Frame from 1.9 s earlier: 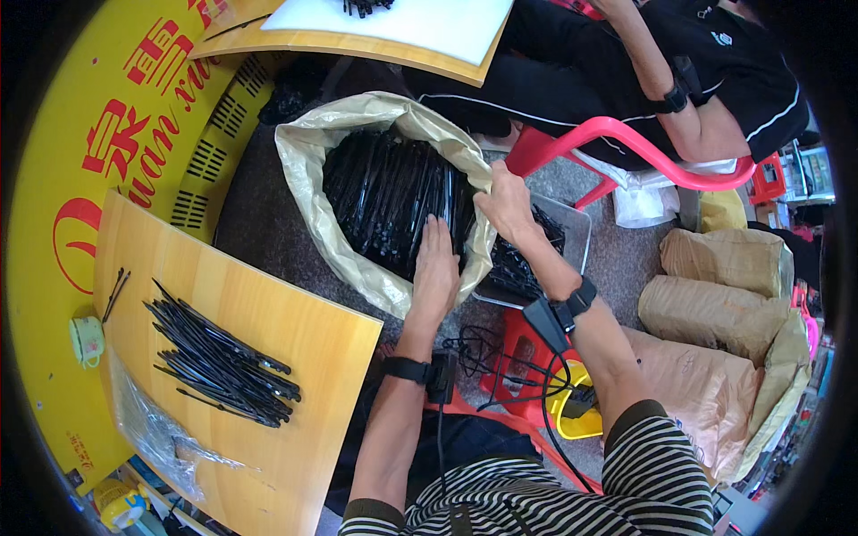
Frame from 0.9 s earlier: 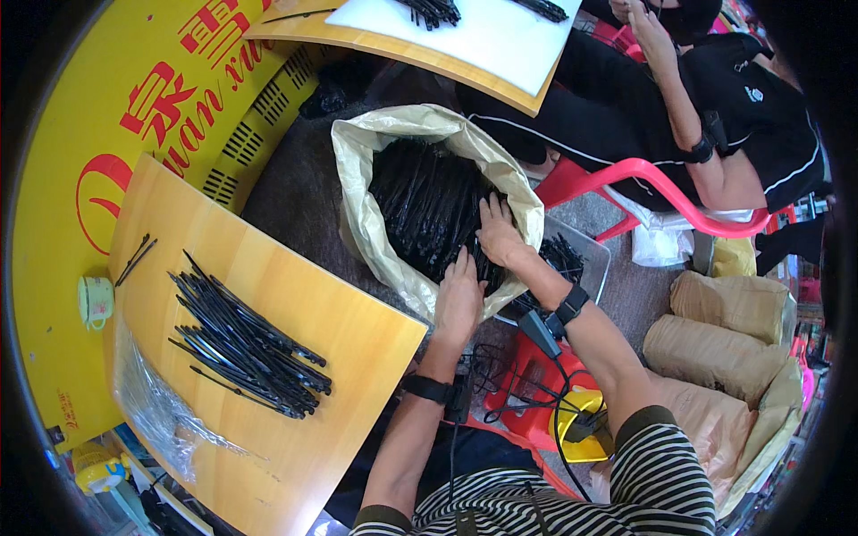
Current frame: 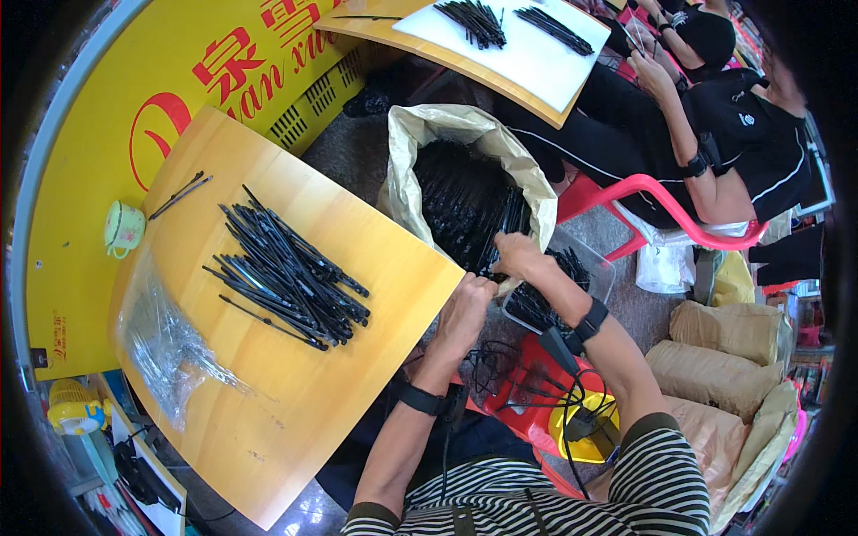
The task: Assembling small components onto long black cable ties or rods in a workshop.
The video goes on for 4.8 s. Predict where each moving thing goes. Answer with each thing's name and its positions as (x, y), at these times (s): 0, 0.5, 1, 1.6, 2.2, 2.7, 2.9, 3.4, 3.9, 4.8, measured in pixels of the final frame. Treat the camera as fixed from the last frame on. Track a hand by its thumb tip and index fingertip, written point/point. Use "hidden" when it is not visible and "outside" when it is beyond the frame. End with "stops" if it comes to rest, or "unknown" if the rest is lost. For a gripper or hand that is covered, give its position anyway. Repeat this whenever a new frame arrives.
large paper sack of black rods: (469, 197) (470, 190) (467, 187) (469, 184) (467, 197) (469, 195) (469, 193) (472, 190) (476, 177) (455, 213)
left hand: (485, 293)/(495, 290) (484, 278)/(492, 273) (489, 269)/(500, 255) (441, 261)/(417, 229) (430, 247)/(397, 228) (432, 243)/(399, 225) (428, 249)/(401, 234) (446, 278)/(426, 259) (467, 308)/(453, 288) (309, 332)/(269, 312)
right hand: (495, 270)/(504, 250) (530, 234)/(534, 225) (541, 232)/(555, 225) (395, 182)/(419, 172) (434, 154)/(435, 148) (411, 202)/(408, 180) (412, 201)/(409, 178) (424, 195)/(432, 167) (432, 184)/(452, 155) (302, 248)/(320, 220)

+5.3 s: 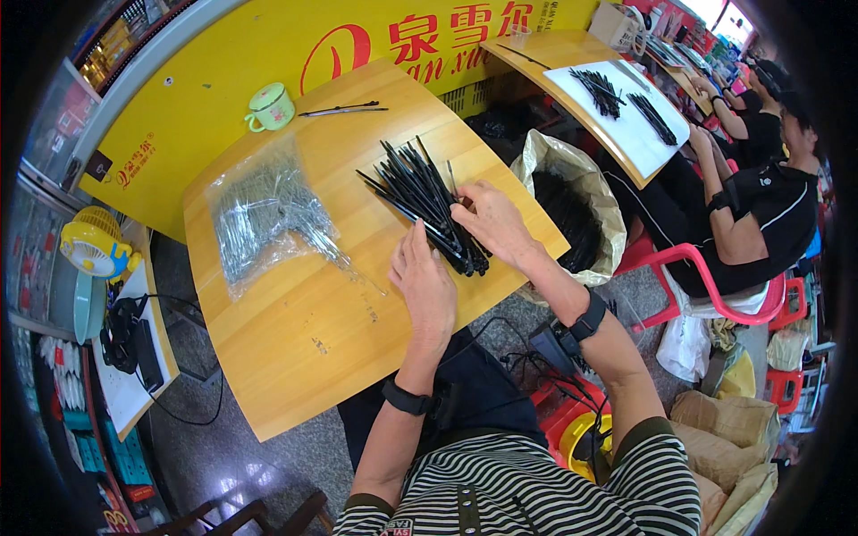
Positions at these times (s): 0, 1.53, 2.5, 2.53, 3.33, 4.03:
bunch of black hinged rods: (429, 204) (410, 206) stops
black hinged rod: hidden (385, 276) (312, 296) (312, 296) (320, 287) (363, 283)
thin silver wire: hidden hidden hidden hidden (364, 260) (412, 221)
left hand: (435, 257)/(419, 223) (406, 321)/(406, 301) (342, 319)/(334, 300) (342, 319)/(335, 300) (346, 320)/(347, 299) (396, 342)/(374, 301)
right hand: (459, 208)/(464, 199) (382, 279)/(384, 280) (369, 259)/(379, 253) (368, 259)/(379, 254) (391, 277)/(396, 274) (408, 257)/(405, 260)

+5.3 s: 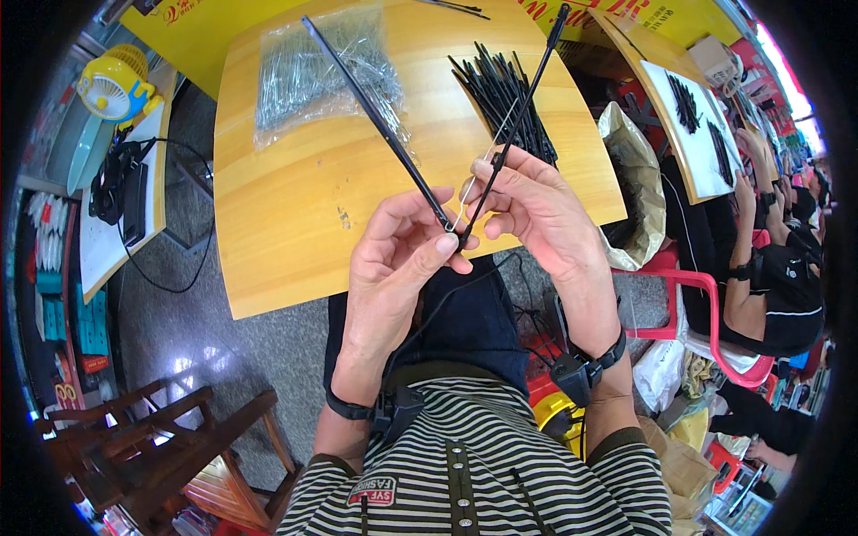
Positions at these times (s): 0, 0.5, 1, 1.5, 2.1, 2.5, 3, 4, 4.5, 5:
black hinged rod: (449, 154) (456, 164) (469, 163) (472, 162) (468, 167) (458, 169) (431, 177) (285, 210) stops
thin silver wire: (485, 163) (501, 132) (508, 118) (506, 127) (505, 135) (500, 133) (455, 138) hidden hidden hidden
left hand: (450, 237)/(444, 194) (442, 236)/(438, 206) (437, 226)/(445, 219) (446, 233)/(449, 228) (448, 210)/(450, 207) (442, 210)/(439, 211) (421, 213)/(426, 209) (292, 213)/(292, 217) (297, 208)/(271, 196) (455, 208)/(461, 196)
right hand: (494, 160)/(485, 170) (492, 152)/(491, 157) (498, 149)/(485, 166) (515, 143)/(500, 151) (494, 160)/(480, 165) (482, 170)/(467, 167) (438, 190)/(437, 185) (509, 157)/(523, 141) (525, 167)/(541, 149) (524, 182)/(533, 161)

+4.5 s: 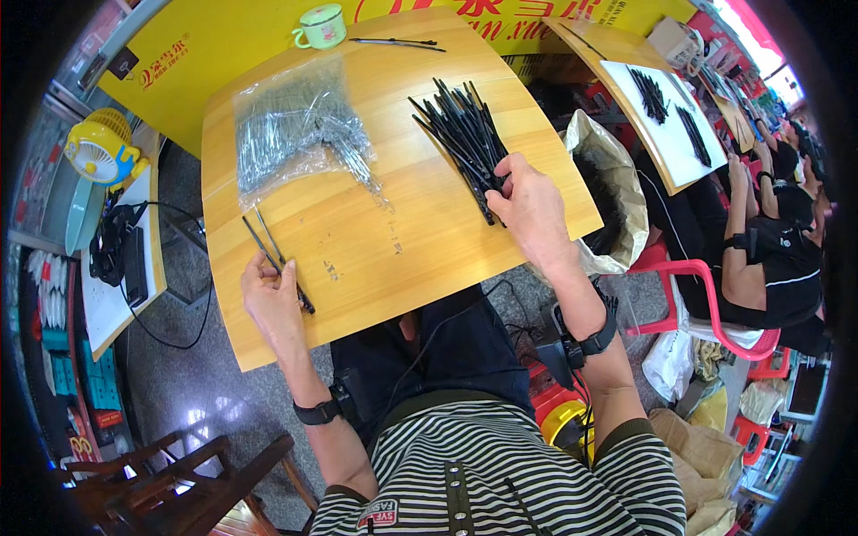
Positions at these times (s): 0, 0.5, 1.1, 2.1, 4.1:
black hinged rod: hidden (458, 173) (364, 208) (342, 206) (343, 201)
left hand: (287, 262)/(261, 254) (431, 247)/(436, 234) (403, 239)/(417, 229) (371, 251)/(379, 228) (375, 250)/(383, 225)
right hand: (494, 196)/(507, 175) (493, 211)/(500, 189) (449, 225)/(453, 225) (379, 175)/(392, 172) (385, 185)/(386, 168)

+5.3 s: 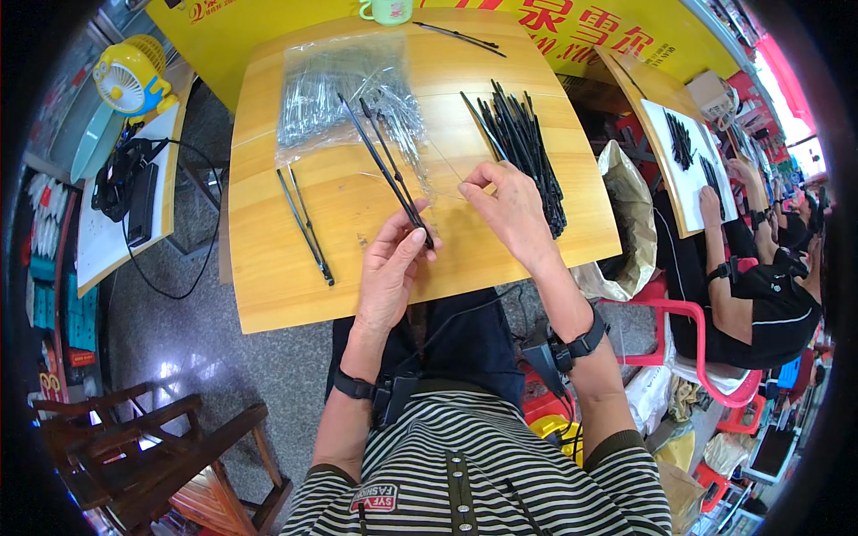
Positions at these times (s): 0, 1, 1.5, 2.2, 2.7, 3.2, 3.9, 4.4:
black hinged rod: (391, 174) (419, 160) (436, 161) (429, 178) (437, 179) (433, 176) (448, 193) (450, 202)
thin silver wire: (445, 161) (462, 167) (515, 166) (501, 185) (494, 185) (487, 195) (478, 174) (489, 175)
left hand: (419, 231)/(422, 204) (439, 222)/(445, 204) (438, 231)/(436, 203) (443, 258)/(430, 220) (449, 267)/(436, 222) (445, 266)/(435, 224) (440, 258)/(439, 251) (440, 260)/(439, 256)
right hand: (469, 188)/(474, 187) (466, 218)/(473, 221) (498, 188)/(498, 193) (487, 205)/(477, 207) (481, 216)/(468, 217) (482, 214)/(473, 223) (486, 203)/(468, 193) (486, 208)/(474, 197)

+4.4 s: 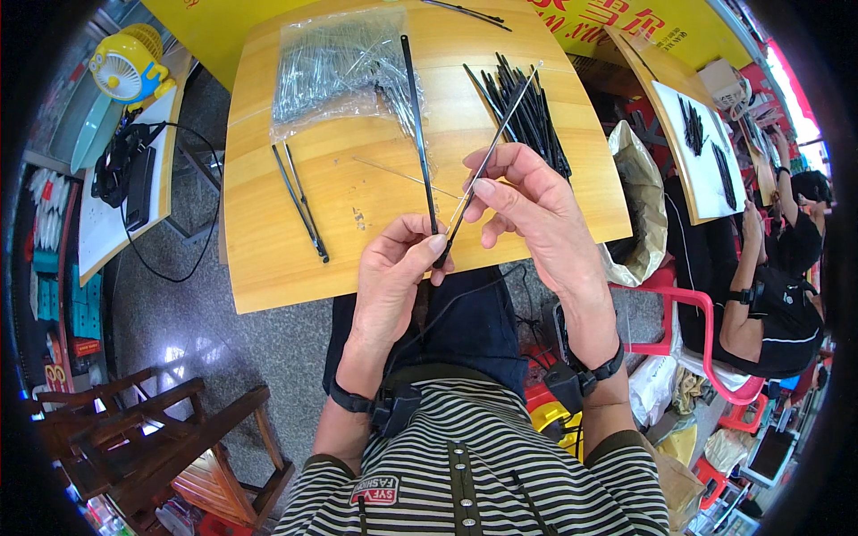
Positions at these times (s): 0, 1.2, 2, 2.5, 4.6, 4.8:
black hinged rod: (449, 174) (464, 180) (437, 192) (286, 221) (295, 211) (295, 211)
thin silver wire: (491, 145) (492, 148) (454, 173) hidden hidden hidden
thin silver wire: (404, 177) (404, 177) (404, 177) (411, 178) (416, 197) (419, 191)
left hand: (439, 236)/(438, 232) (450, 216)/(454, 210) (426, 238)/(423, 230) (295, 228)/(296, 230) (446, 231)/(452, 217) (457, 226)/(465, 208)
right hand: (487, 180)/(475, 169) (474, 199)/(473, 199) (442, 216)/(448, 221) (473, 202)/(487, 195) (469, 238)/(477, 230) (481, 227)/(489, 221)

